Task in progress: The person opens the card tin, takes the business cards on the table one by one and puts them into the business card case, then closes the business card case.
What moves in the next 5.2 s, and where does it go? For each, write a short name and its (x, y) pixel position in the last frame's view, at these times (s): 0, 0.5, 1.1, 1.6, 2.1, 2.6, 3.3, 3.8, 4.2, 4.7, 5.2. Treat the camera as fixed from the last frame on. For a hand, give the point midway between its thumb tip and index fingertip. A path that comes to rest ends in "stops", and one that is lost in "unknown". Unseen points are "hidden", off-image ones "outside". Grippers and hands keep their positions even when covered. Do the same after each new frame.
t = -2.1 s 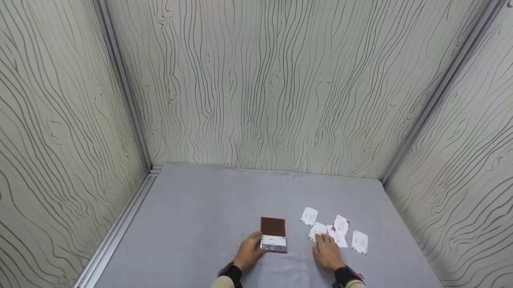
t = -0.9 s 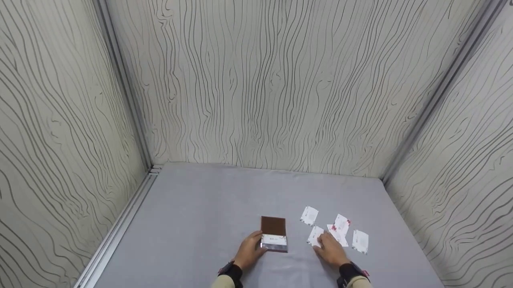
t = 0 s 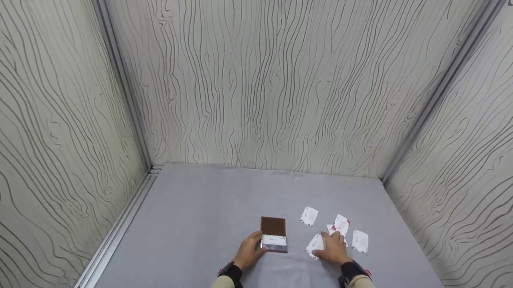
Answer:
white business card with green print: (315, 246) (315, 246) (298, 239) (286, 234) (279, 233) (272, 236) (272, 239) stops
right hand: (323, 250) (323, 239) (309, 235) (298, 233) (293, 233) (286, 238) (287, 244) (298, 240) (335, 238) (357, 245) (362, 247)

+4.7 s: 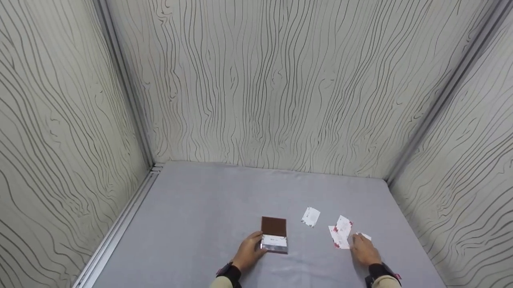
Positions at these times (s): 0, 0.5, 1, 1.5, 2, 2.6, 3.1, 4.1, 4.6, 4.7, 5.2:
white business card with green print: (365, 238) (361, 242) (359, 248) (360, 252) (362, 254) (355, 249) (325, 244) (278, 236) (273, 237) stops
right hand: (359, 248) (365, 250) (363, 255) (365, 256) (374, 250) (371, 247) (340, 243) (296, 237) (289, 242) stops

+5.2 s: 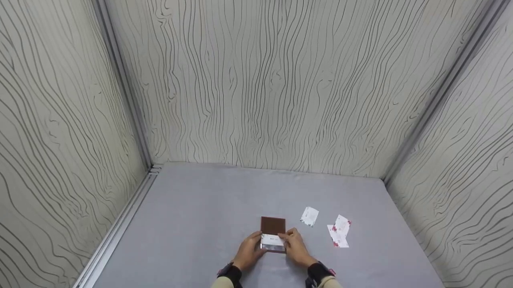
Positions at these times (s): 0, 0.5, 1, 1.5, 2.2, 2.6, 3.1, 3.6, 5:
business card with red flowers: (342, 225) (342, 225) (343, 222) (342, 226) (339, 234) (338, 238) (340, 245) (340, 247) (294, 230)
right hand: (288, 245) (310, 237) (340, 238) (341, 242) (343, 245) (343, 247) (347, 250) (351, 242) (306, 231)

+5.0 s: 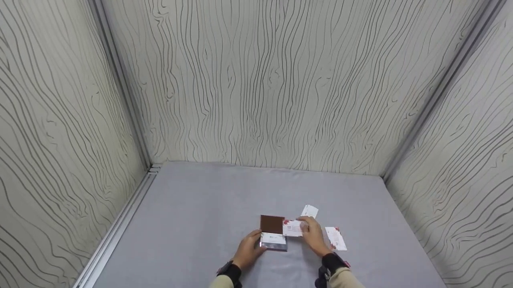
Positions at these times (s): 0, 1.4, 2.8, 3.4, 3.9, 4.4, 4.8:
business card with red flowers: (293, 228) (272, 238) stops
business card with red flowers: (336, 238) (336, 238) (329, 235) (331, 236) (332, 238) (337, 245) (340, 249)
right hand: (306, 229) (283, 242) (331, 243) (338, 244) (337, 245) (338, 250) (344, 244)

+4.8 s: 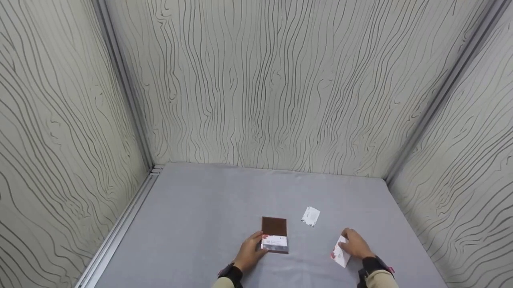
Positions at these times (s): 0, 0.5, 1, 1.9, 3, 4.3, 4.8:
business card with red flowers: (341, 252) (336, 249) (319, 244) (287, 236) (275, 238) stops
right hand: (346, 247) (343, 243) (329, 241) (302, 238) (289, 240) (301, 237) (314, 226)

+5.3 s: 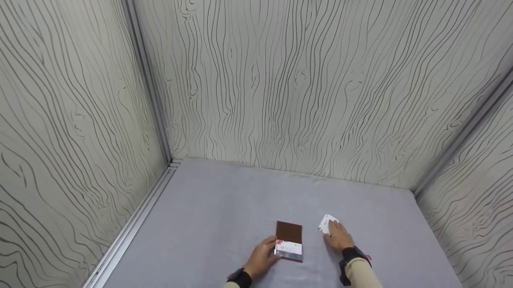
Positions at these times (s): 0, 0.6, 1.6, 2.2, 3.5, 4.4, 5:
white business card with green print: (327, 223) (325, 228) (331, 241) (328, 242) (294, 239) (287, 244) (286, 247)
right hand: (334, 234) (334, 238) (343, 241) (340, 239) (307, 241) (298, 248) (298, 252)

